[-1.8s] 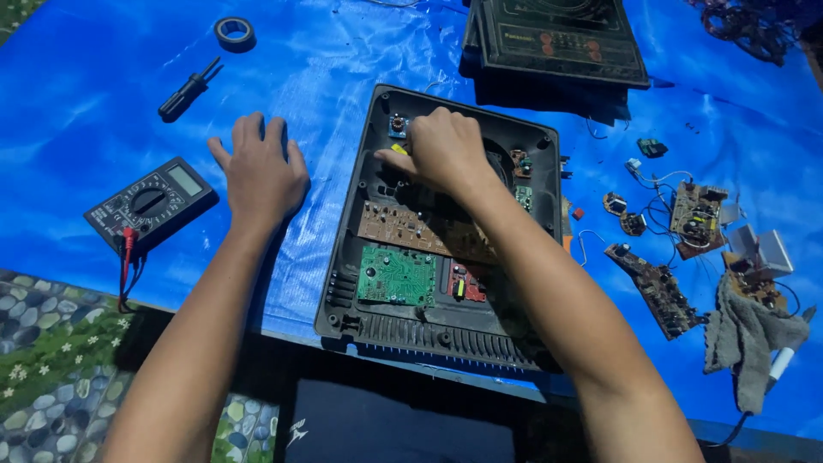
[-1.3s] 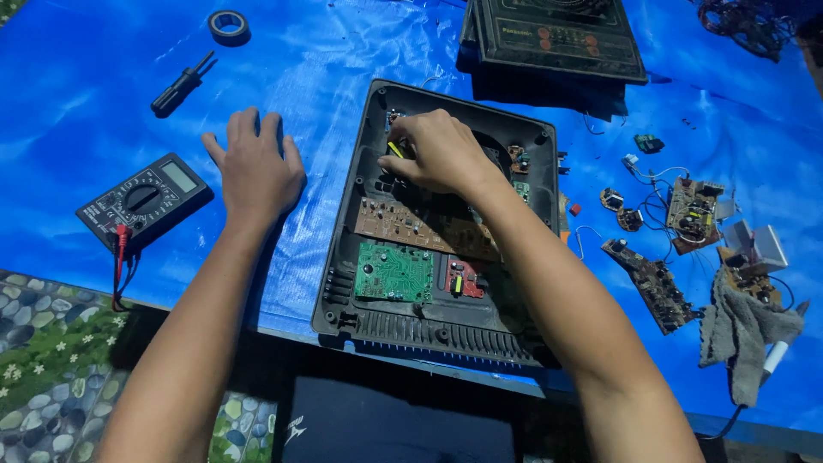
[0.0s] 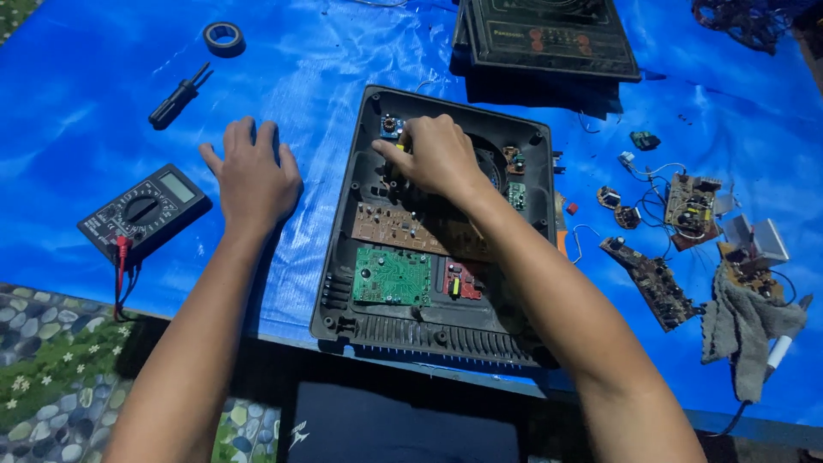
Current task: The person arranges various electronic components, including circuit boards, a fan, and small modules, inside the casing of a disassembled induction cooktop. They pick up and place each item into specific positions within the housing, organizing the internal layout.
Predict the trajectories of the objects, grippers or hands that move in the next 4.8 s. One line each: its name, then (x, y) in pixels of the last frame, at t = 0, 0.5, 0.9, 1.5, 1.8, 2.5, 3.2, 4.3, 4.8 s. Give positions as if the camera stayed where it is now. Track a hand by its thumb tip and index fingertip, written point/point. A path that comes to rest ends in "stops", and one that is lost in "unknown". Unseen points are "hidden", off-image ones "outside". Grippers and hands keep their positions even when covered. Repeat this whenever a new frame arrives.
round brown circuit board: (626, 217) (626, 217) (626, 217) (626, 217) (626, 217) (636, 237) (648, 260) (516, 314) (516, 314)
right hand: (385, 144)/(405, 153) (417, 159)/(415, 129) (394, 165)/(391, 139) (399, 170)/(390, 146) (394, 172)/(385, 144) (637, 174)/(654, 138) (623, 267)/(626, 234) (568, 300)/(562, 254) (616, 197)/(625, 172)

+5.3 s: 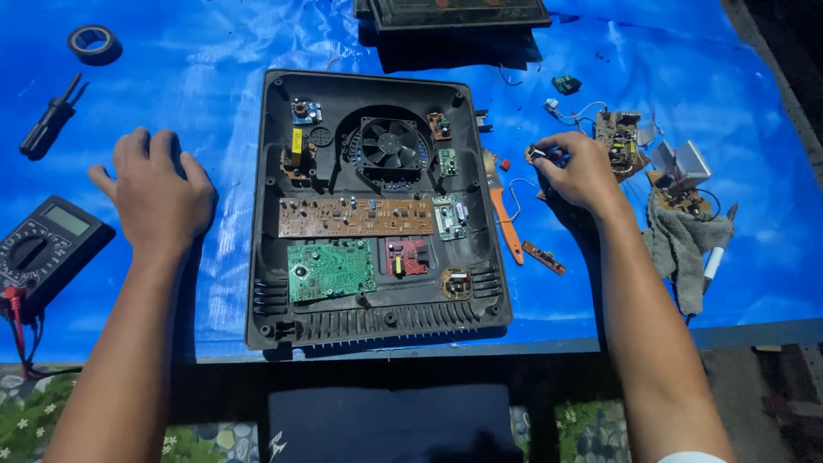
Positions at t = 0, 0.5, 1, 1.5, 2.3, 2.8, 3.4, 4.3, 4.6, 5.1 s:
small red circuit board: (406, 257) (406, 257) (405, 257) (429, 261) (431, 262) (431, 262) (429, 262) (400, 289) stops
right hand: (541, 163)/(543, 147) (438, 270)/(431, 233) (423, 268)/(421, 242) (450, 270)/(446, 251) (463, 236)/(455, 209) (454, 245)/(449, 216) (439, 267)/(439, 257) (411, 299)/(409, 285) (419, 295)/(412, 270) (461, 237)/(459, 208)

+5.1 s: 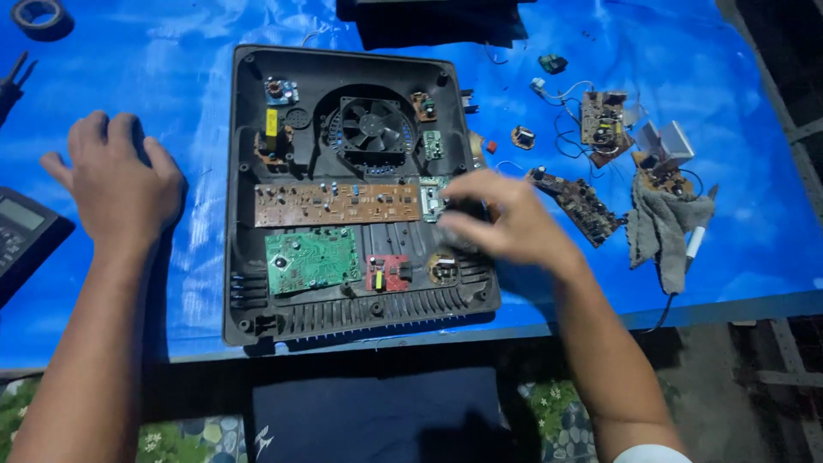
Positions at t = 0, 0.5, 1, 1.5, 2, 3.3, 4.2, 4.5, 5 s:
round brown circuit board: (523, 136) (526, 137) (516, 145) (508, 152) stops
small green module with black block: (552, 63) (552, 63) (552, 63) (552, 63) (552, 63) (410, 229) (414, 239) stops
tan power board with wires: (603, 120) (603, 120) (603, 120) (603, 120) (612, 121) (565, 118) stops
left hand: (147, 144)/(130, 128) (147, 142)/(129, 124) (143, 146)/(124, 127) (142, 140)/(125, 121) (151, 144)/(133, 125) (166, 155)/(149, 135) stops
right hand: (446, 223)/(444, 192) (529, 148)/(533, 131) (489, 132)/(482, 96) (529, 120)/(539, 97) (560, 102)/(567, 87) (429, 246)/(421, 225) (433, 252)/(427, 234) (436, 256)/(430, 238) (430, 253)/(424, 235)

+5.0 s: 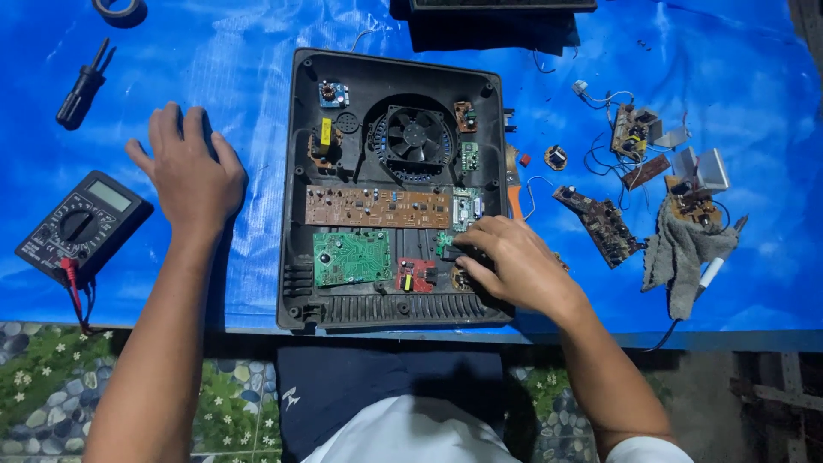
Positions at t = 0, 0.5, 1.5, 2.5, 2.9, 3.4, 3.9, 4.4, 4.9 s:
small green module with black block: (449, 246) (449, 245) (439, 247) (403, 251) (408, 247) (415, 246) (471, 232) (468, 236) (458, 249)
left hand: (218, 137)/(202, 118) (220, 138)/(205, 119) (223, 144)/(209, 127) (224, 144)/(210, 125) stops
right hand: (464, 261)/(460, 240) (462, 263)/(458, 244) (447, 264)/(442, 242) (414, 266)/(407, 247) (416, 265)/(409, 243) (429, 261)/(422, 241) (490, 248)/(479, 224) (483, 252)/(470, 228) (478, 265)/(460, 244)

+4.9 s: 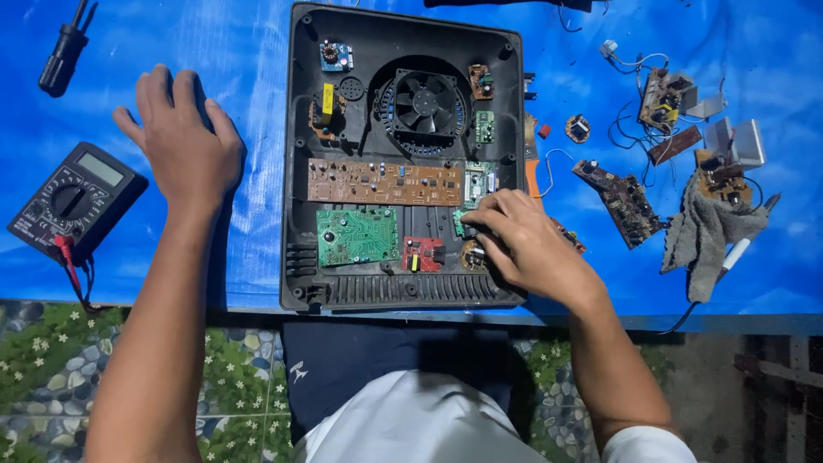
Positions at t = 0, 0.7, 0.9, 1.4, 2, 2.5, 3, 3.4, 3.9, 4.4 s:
small green module with black block: (465, 224) (466, 224) (468, 222) (467, 218) (467, 211) (590, 172) (579, 183) stops
narrow green and brown circuit strip: (674, 144) (674, 144) (674, 144) (674, 144) (674, 144) (674, 144) (691, 130) (702, 118) (708, 134) (680, 142)
left hand: (212, 105)/(195, 82) (213, 103)/(195, 82) (213, 102)/(195, 81) (213, 94)/(194, 69) (196, 88)/(177, 59) (189, 84)/(169, 55) (199, 79)/(180, 50) (210, 82)/(191, 59) stops
right hand: (486, 242)/(467, 219) (491, 237)/(485, 215) (498, 243)/(492, 218) (484, 237)/(485, 212) (493, 225)/(491, 215) (608, 188)/(612, 181) (665, 139)/(697, 119) (686, 148)/(688, 125) (713, 157)/(714, 145) (694, 177)/(712, 154)

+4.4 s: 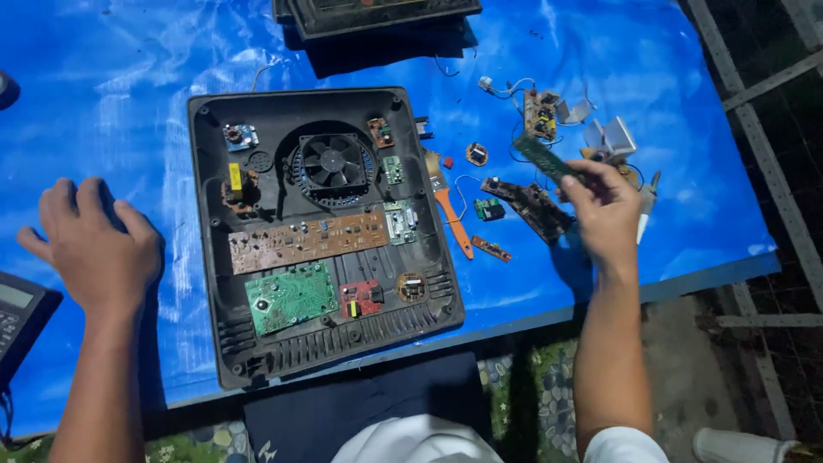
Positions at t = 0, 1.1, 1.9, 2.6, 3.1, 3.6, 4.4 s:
narrow green and brown circuit strip: (545, 159) (360, 270) (361, 266) stops
left hand: (117, 208)/(96, 188) (114, 215)/(95, 201) (117, 218)/(97, 203) (118, 218)/(102, 202) stops
right hand: (564, 184)/(570, 163) (377, 278)/(371, 259) (380, 276)/(373, 257) (422, 258)/(416, 236) (409, 253)/(404, 232) (405, 245)/(401, 229) (405, 245)/(403, 231)

